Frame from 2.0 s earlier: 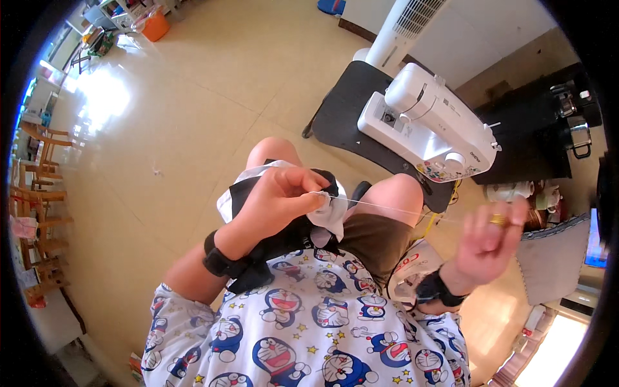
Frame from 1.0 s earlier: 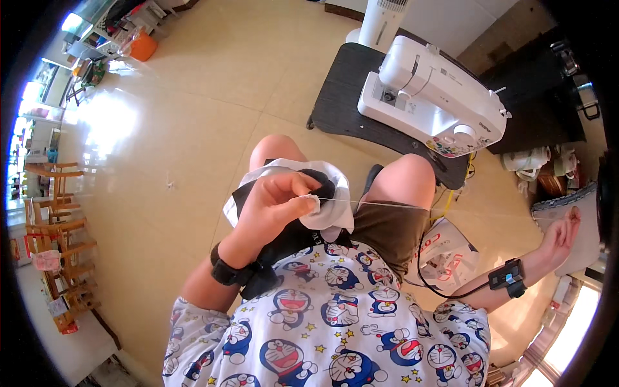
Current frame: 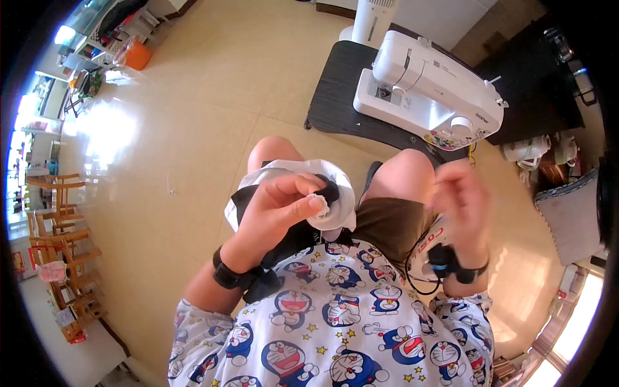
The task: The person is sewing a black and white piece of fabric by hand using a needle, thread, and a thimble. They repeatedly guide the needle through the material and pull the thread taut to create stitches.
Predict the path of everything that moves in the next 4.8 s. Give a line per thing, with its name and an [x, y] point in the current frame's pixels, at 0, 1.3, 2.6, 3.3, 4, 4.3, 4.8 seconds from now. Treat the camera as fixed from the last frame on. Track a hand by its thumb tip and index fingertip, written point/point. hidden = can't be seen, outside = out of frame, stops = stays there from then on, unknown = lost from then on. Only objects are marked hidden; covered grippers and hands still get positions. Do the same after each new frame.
black and white fabric: [298, 209] [297, 198] [301, 194] [290, 193] [254, 201] [253, 207] [284, 214]
needle with white thread: [429, 191] [332, 209] [336, 215] [342, 217] [330, 195] [328, 189] [557, 196]
left hand: [317, 200]/[319, 202] [318, 218]/[322, 203] [320, 216]/[321, 212] [329, 214]/[330, 212] [328, 197]/[327, 196] [331, 191]/[327, 190] [308, 179]/[307, 186]
right hand: [437, 183]/[435, 175] [359, 217]/[348, 205] [360, 216]/[351, 210] [357, 218]/[351, 213] [336, 209]/[337, 190] [341, 205]/[333, 191] [574, 200]/[572, 192]

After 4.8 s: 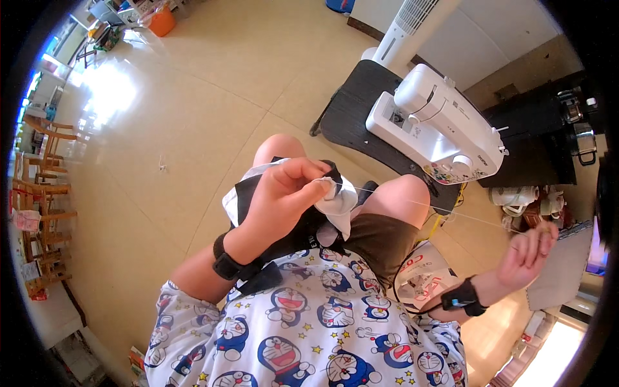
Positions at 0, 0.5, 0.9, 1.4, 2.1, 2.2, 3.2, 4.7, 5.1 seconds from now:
black and white fabric: [295, 213] [300, 215] [300, 213] [320, 206] [317, 219] [317, 219] [279, 212] [279, 206] [276, 205]
needle with white thread: [540, 235] [539, 267] [417, 225] [395, 176] hidden hidden hidden [337, 198] [322, 213]
left hand: [326, 184]/[324, 190] [326, 187]/[323, 192] [352, 194]/[349, 195] [339, 173]/[349, 155] [346, 177]/[350, 186] [344, 173]/[349, 181] [305, 196]/[319, 201] stops
right hand: [554, 240]/[554, 233] [547, 266]/[550, 261] [426, 226]/[434, 216] [397, 177]/[393, 172] [377, 191]/[372, 191] [379, 190]/[373, 190] [341, 162]/[336, 158] [344, 209]/[344, 205] [341, 223]/[337, 215]

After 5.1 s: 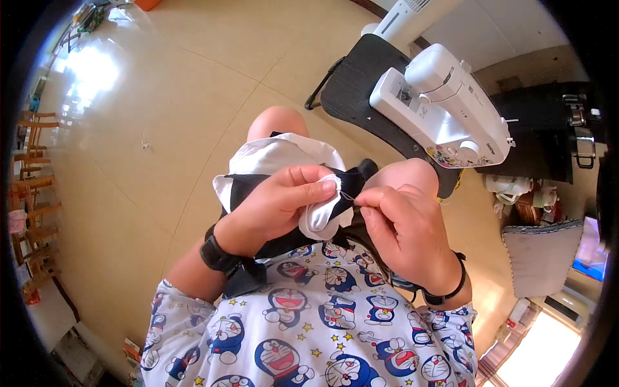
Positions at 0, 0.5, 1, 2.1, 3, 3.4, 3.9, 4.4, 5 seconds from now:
black and white fabric: [290, 187] [290, 186] [289, 185] [284, 186] [272, 182] [293, 192] [299, 191] stops
needle with white thread: [348, 197] [348, 194] [349, 192] [358, 194] [350, 173] [531, 230] [543, 260] [540, 257] [538, 254]
right hand: [369, 209]/[367, 200] [371, 207]/[366, 194] [370, 208]/[365, 192] [373, 197]/[369, 190] [364, 193]/[357, 177] [549, 232]/[550, 224] [551, 263]/[551, 263] [549, 259]/[548, 259] [548, 254]/[547, 254]

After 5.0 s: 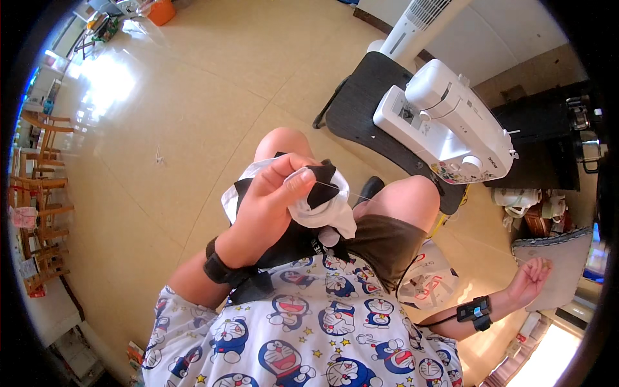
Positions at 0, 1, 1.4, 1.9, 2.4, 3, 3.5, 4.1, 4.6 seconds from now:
black and white fabric: [294, 211] [303, 200] [304, 199] [298, 202] [296, 198] [273, 193] [270, 196] [294, 204] [299, 205]
needle with white thread: [542, 269] [353, 200] [353, 199] [356, 203] [353, 206] [345, 194] [356, 199] [548, 238] [550, 261]
left hand: [310, 173]/[315, 175] [332, 184]/[344, 183] [332, 186]/[343, 186] [336, 194]/[341, 192] [338, 200]/[341, 199] [344, 197]/[344, 194] [351, 205]/[344, 199] [331, 189]/[331, 193] [330, 191]/[331, 194]
right hand: [551, 268]/[550, 268] [373, 213]/[370, 200] [374, 210]/[371, 196] [372, 210]/[370, 198] [372, 214]/[371, 203] [349, 205]/[353, 188] [358, 203]/[369, 197] [558, 240]/[558, 235] [559, 262]/[557, 264]

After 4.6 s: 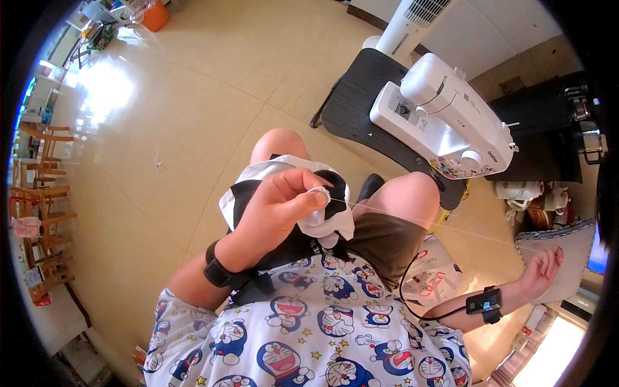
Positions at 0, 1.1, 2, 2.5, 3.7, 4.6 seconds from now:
needle with white thread: [553, 256] [450, 245] [350, 199] [353, 205] stops
left hand: [321, 194]/[322, 197] [330, 191]/[332, 197] [328, 193]/[343, 191] [335, 210]/[345, 194] [336, 209]/[346, 195] [338, 213]/[349, 201]
right hand: [562, 257]/[560, 260] [460, 238]/[466, 225] [378, 213]/[369, 197] [386, 213]/[372, 199] stops

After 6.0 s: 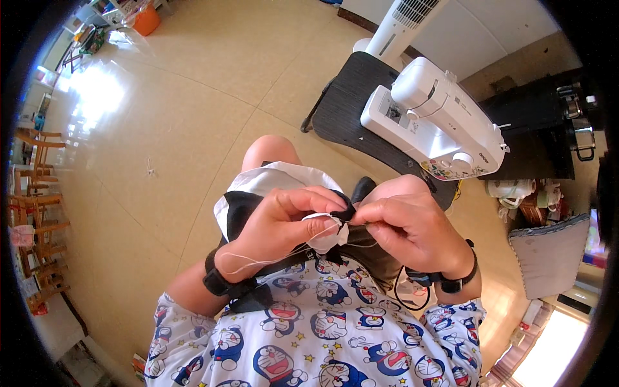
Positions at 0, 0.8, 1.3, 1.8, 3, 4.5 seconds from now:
black and white fabric: [282, 207] [280, 208] [279, 208] [276, 207] [273, 223] [284, 216]
needle with white thread: [346, 223] [346, 223] [348, 231] [349, 235] [401, 243] [497, 264]
left hand: [331, 225]/[341, 212] [330, 225]/[340, 214] [333, 228]/[337, 224] [336, 235]/[338, 232] [324, 195]/[320, 197] [350, 244]/[356, 237]
right hand: [376, 224]/[363, 216] [374, 225]/[363, 222] [382, 232]/[367, 227] [378, 233]/[365, 227] [402, 261]/[407, 252] [497, 269]/[502, 265]

